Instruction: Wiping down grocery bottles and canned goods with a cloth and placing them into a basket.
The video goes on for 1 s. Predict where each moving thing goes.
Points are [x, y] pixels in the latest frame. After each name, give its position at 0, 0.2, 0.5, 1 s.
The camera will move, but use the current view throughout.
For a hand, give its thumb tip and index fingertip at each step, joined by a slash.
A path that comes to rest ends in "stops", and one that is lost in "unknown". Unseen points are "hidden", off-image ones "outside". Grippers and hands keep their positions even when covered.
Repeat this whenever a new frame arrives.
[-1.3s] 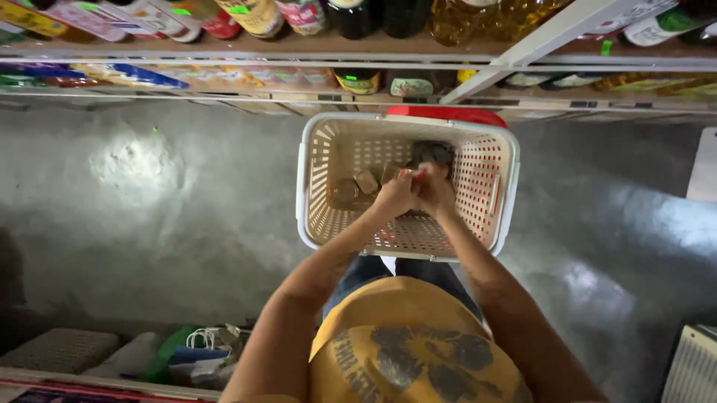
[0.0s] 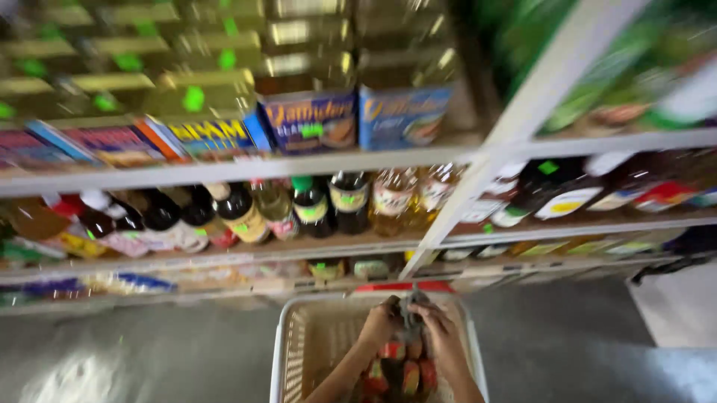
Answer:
gray wiping cloth: [410, 312] [442, 275] [477, 70] [442, 26]
left hand: [400, 317]/[401, 303] [432, 268]/[432, 255] [447, 114]/[434, 79] [414, 96]/[400, 37]
right hand: [425, 314]/[412, 307] [438, 288]/[439, 254] [441, 109]/[457, 50] [443, 14]/[443, 20]

